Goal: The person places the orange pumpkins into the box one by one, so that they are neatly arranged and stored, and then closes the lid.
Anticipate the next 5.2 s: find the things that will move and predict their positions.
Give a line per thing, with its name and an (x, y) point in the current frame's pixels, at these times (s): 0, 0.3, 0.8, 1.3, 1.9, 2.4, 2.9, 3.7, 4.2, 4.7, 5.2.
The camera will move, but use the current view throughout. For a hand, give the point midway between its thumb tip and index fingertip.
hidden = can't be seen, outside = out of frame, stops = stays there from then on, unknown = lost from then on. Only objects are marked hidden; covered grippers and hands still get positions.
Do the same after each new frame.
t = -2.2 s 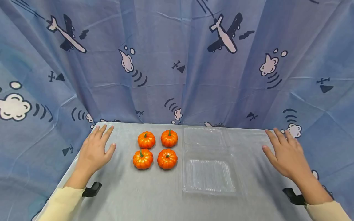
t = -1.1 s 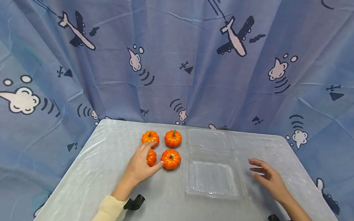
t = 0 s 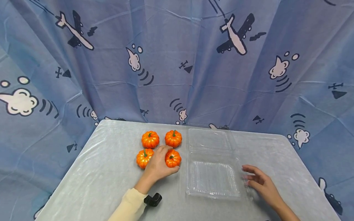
small orange pumpkin: (172, 159) (172, 159) (173, 159) (176, 155) (185, 160) (197, 165) (212, 172) (226, 180) (229, 183) stops
left hand: (181, 157) (181, 158) (181, 158) (184, 154) (194, 159) (206, 165) (221, 171) (233, 180) (236, 183) stops

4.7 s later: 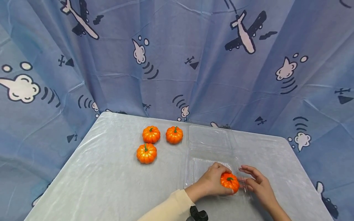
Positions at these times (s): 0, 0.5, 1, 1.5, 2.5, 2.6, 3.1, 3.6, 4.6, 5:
left hand: (237, 183) (238, 183) (236, 177) (226, 167) (197, 153) (195, 152) (179, 143) (163, 140) (153, 148) (153, 150)

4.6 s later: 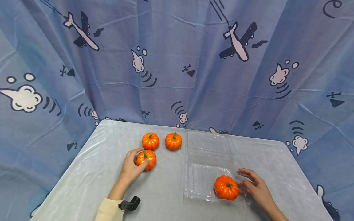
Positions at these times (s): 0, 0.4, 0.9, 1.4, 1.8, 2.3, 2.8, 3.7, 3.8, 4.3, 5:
small orange pumpkin: (146, 160) (147, 160) (146, 160) (148, 158) (152, 158) (160, 159) (175, 163) (196, 170) (198, 172) (201, 178) (201, 183)
left hand: (153, 154) (152, 156) (151, 156) (153, 155) (157, 154) (166, 155) (180, 158) (203, 166) (205, 167) (209, 173) (210, 178)

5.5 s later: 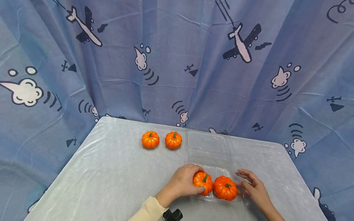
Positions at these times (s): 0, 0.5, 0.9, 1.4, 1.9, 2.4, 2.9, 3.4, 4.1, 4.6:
left hand: (209, 179) (209, 180) (209, 181) (209, 180) (208, 181) (208, 177) (207, 163) (199, 143) (186, 134) (185, 134)

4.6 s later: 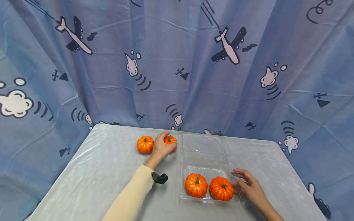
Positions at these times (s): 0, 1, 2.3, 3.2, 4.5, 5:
small orange pumpkin: (170, 142) (170, 143) (171, 144) (172, 142) (196, 149) (201, 152)
left hand: (179, 137) (178, 140) (178, 141) (181, 140) (205, 147) (209, 148)

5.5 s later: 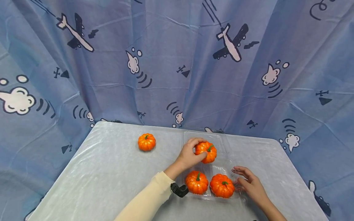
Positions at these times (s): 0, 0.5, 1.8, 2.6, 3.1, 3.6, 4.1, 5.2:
small orange pumpkin: (206, 152) (210, 156) (214, 163) stops
left hand: (212, 147) (216, 152) (222, 162) (223, 162) (223, 163) (223, 164) (219, 157) (190, 136)

